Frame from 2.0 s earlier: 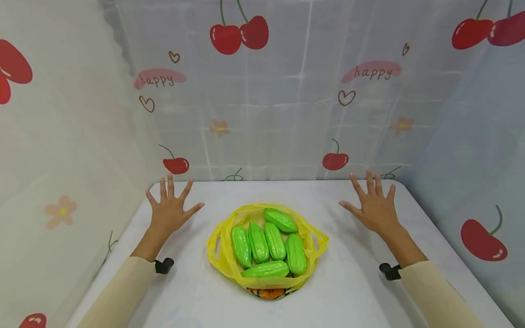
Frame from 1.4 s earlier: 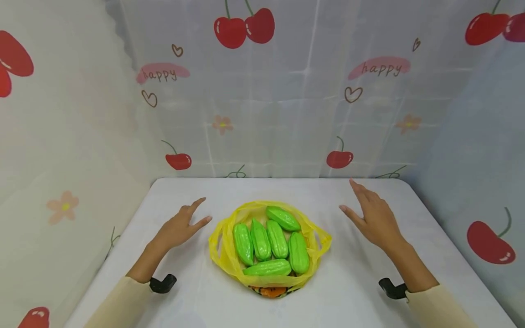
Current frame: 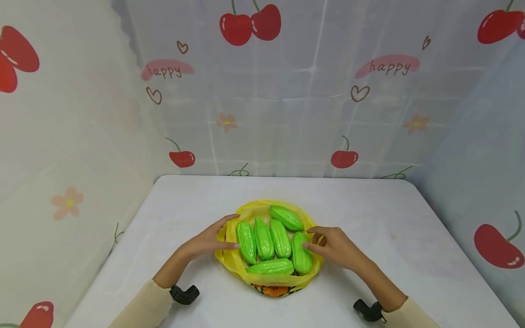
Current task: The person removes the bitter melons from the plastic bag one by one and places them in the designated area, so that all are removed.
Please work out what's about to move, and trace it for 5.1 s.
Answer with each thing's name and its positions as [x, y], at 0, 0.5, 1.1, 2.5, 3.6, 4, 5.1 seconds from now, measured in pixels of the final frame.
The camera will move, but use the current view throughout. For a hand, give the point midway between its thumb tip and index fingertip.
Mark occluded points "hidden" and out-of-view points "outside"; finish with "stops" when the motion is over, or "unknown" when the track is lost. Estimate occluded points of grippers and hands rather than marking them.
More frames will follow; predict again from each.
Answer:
green bitter melon: [302, 253] [302, 253] [302, 253] [302, 253] [302, 239] [305, 236] [317, 224]
right hand: [306, 240] [309, 235] [304, 239] [301, 241] [305, 228] [305, 227] [318, 216]

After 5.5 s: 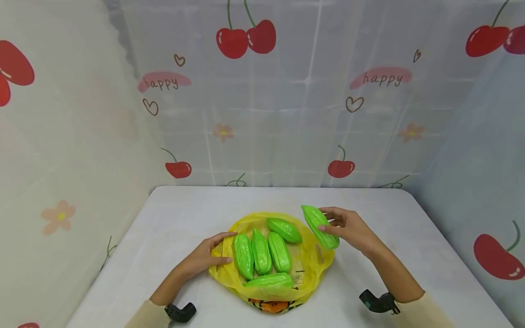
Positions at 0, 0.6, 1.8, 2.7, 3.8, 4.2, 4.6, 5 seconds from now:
green bitter melon: [320, 227] [330, 221] [346, 211] stops
right hand: [321, 218] [330, 212] [346, 203] [351, 201] [351, 202] [352, 202] [354, 202] [350, 201]

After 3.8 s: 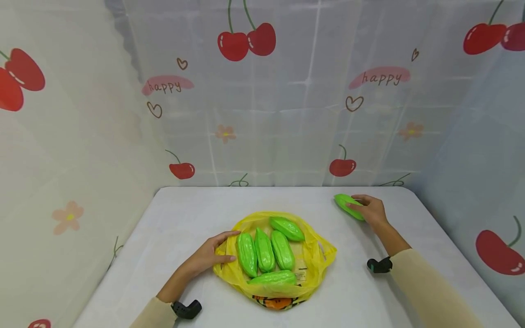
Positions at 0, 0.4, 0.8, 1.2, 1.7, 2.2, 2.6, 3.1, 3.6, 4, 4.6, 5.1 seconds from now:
right hand: [352, 200] [354, 200] [355, 200] [351, 199] [338, 205] [319, 214] [305, 219] [294, 220] [293, 224] [293, 226] stops

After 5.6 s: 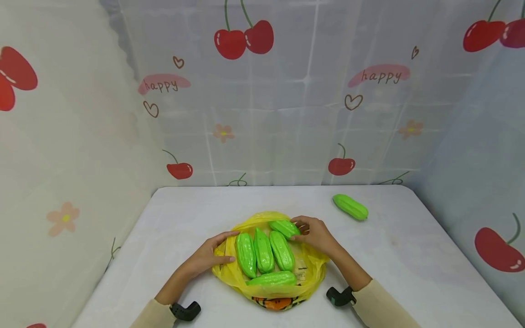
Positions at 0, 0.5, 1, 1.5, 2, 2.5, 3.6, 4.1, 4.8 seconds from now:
green bitter melon: [286, 230] [287, 229] [286, 229] [288, 227] [290, 225] [293, 221] [312, 204] [319, 203] [325, 202]
right hand: [292, 230] [292, 229] [293, 229] [296, 226] [299, 224] [305, 220] [325, 205] [331, 203] [337, 202]

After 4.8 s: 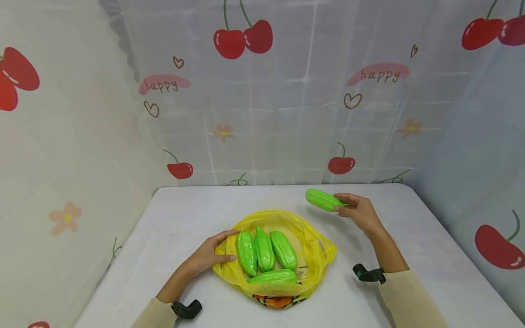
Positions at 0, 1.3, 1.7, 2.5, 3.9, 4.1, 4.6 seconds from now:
green bitter melon: [325, 200] [327, 207] [328, 208] stops

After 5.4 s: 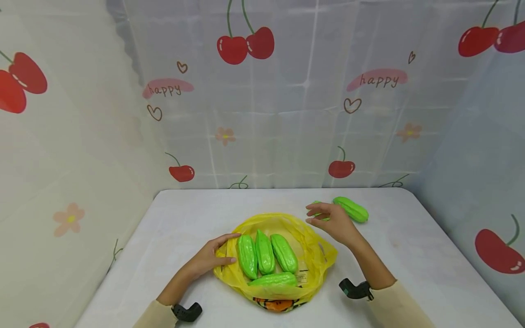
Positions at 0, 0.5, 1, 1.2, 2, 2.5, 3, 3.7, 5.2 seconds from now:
green bitter melon: [284, 253] [284, 253] [284, 253] [284, 253] [285, 254] [284, 254] [284, 254] [288, 250] [305, 240]
right hand: [309, 215] [295, 225] [288, 235] [286, 237] [282, 243] [282, 245] [282, 246] [287, 242] [306, 234]

